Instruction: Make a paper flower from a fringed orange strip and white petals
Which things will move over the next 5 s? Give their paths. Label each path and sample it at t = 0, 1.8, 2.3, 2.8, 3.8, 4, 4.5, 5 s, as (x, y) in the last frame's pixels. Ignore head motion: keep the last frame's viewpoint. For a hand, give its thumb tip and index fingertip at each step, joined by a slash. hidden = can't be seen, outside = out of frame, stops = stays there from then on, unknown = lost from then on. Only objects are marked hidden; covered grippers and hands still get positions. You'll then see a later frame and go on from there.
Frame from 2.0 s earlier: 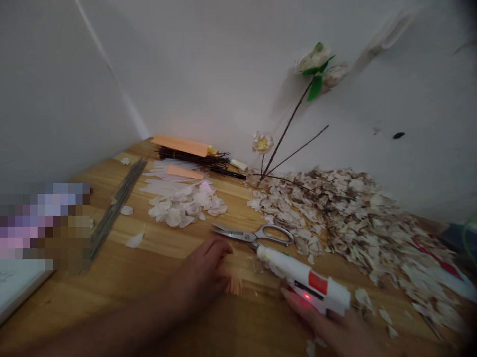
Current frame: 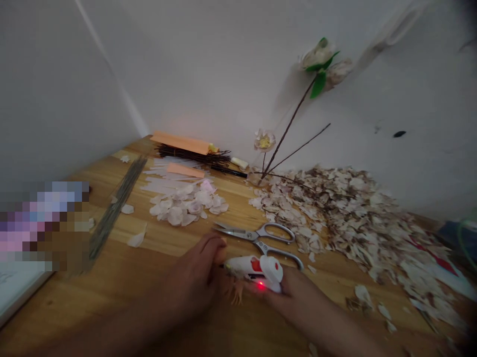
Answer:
white hot glue gun: (256, 271) hidden (270, 285) (253, 266) (270, 285) (274, 290) (341, 257) (368, 289)
fringed orange paper strip: (233, 287) (219, 279) (220, 280) (223, 281) (219, 277) (219, 278) (223, 273) (224, 272)
left hand: (211, 270)/(229, 247) (210, 265)/(226, 242) (210, 265)/(227, 242) (212, 262)/(226, 241) stops

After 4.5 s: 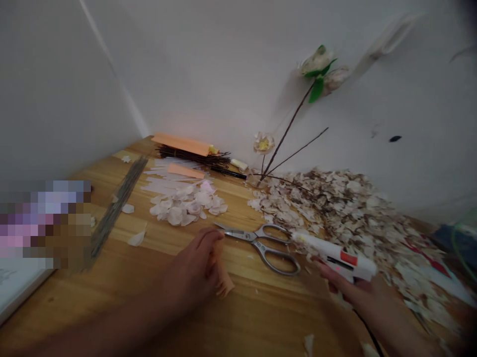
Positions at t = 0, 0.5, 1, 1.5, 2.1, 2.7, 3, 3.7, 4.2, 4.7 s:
white hot glue gun: (337, 259) (363, 290) (353, 292) (355, 292) (359, 293) stops
left hand: (209, 263)/(224, 237) (207, 264)/(224, 239) (208, 267)/(224, 239) (204, 264)/(221, 241) (215, 254)/(217, 255) (215, 254)/(215, 256) (223, 255)/(222, 255) (229, 257)/(224, 244) (230, 256)/(221, 241) (229, 255)/(220, 241)
right hand: (318, 264)/(320, 267) (348, 295)/(348, 298) (343, 301)/(345, 290) unknown

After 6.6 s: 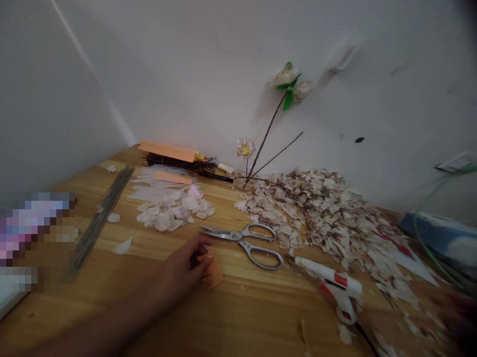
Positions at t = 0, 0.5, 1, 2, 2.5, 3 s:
white hot glue gun: (330, 281) (331, 276) (317, 268) (289, 250) (299, 244) (300, 243)
translucent glue stick: hidden hidden hidden (150, 204) (253, 304) (285, 304)
left hand: (211, 257)/(213, 246) (205, 259)/(212, 248) (206, 260)/(218, 249) (124, 206)/(130, 210) (199, 338)/(212, 335) (273, 354)/(261, 350)

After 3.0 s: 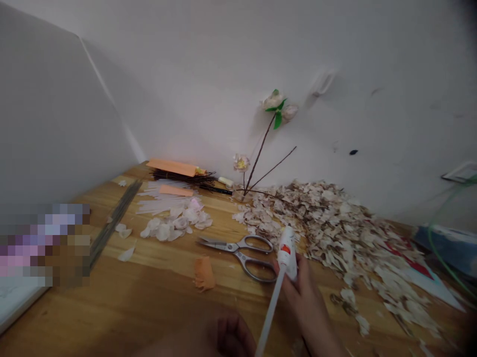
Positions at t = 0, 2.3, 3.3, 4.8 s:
white hot glue gun: (287, 252) hidden (219, 245) (219, 251)
translucent glue stick: (271, 311) hidden (157, 258) (157, 258)
left hand: outside (178, 268)/(187, 262) (199, 300)/(205, 281) (195, 301)/(205, 283)

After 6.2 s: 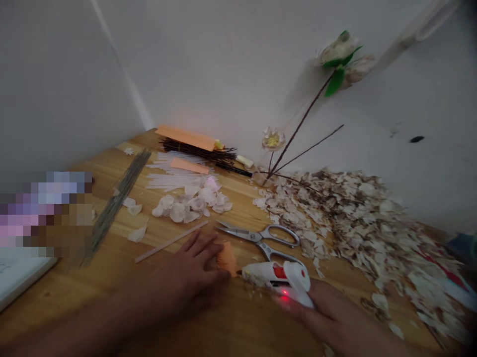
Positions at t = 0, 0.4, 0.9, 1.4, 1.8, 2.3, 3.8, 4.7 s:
white hot glue gun: (278, 278) (277, 275) (264, 259) (258, 242) (265, 261) (278, 277) (394, 313) (381, 315)
left hand: (215, 296)/(231, 277) (214, 296)/(230, 278) (213, 297)/(230, 278) (215, 297)/(231, 279) (215, 297)/(231, 278) (215, 295)/(231, 279) (211, 254)/(218, 254) (226, 266)/(234, 259)
right hand: (281, 295)/(289, 310) (280, 289)/(288, 304) (266, 270)/(275, 286) (257, 256)/(266, 266) (269, 273)/(278, 288) (279, 291)/(295, 309) (383, 315)/(364, 325) (319, 319)/(314, 310)

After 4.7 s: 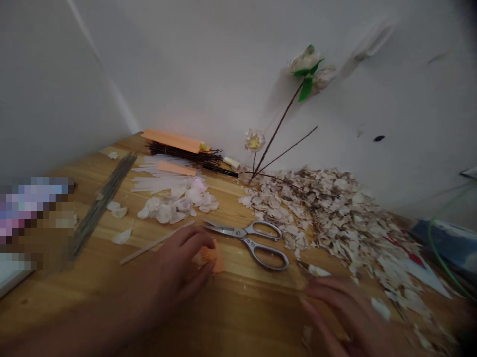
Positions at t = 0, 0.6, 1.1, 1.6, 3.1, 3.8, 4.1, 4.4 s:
left hand: (208, 259)/(215, 252) (212, 268)/(215, 272) (209, 266)/(215, 274) (204, 270)/(218, 266) (212, 265)/(215, 275) (214, 264)/(217, 270) (215, 260)/(217, 268) (218, 261)/(216, 272)
right hand: (291, 300)/(288, 293) (233, 272)/(232, 273) (230, 272)/(224, 272) (228, 271)/(222, 276) (227, 270)/(222, 275) (230, 271)/(227, 274) stops

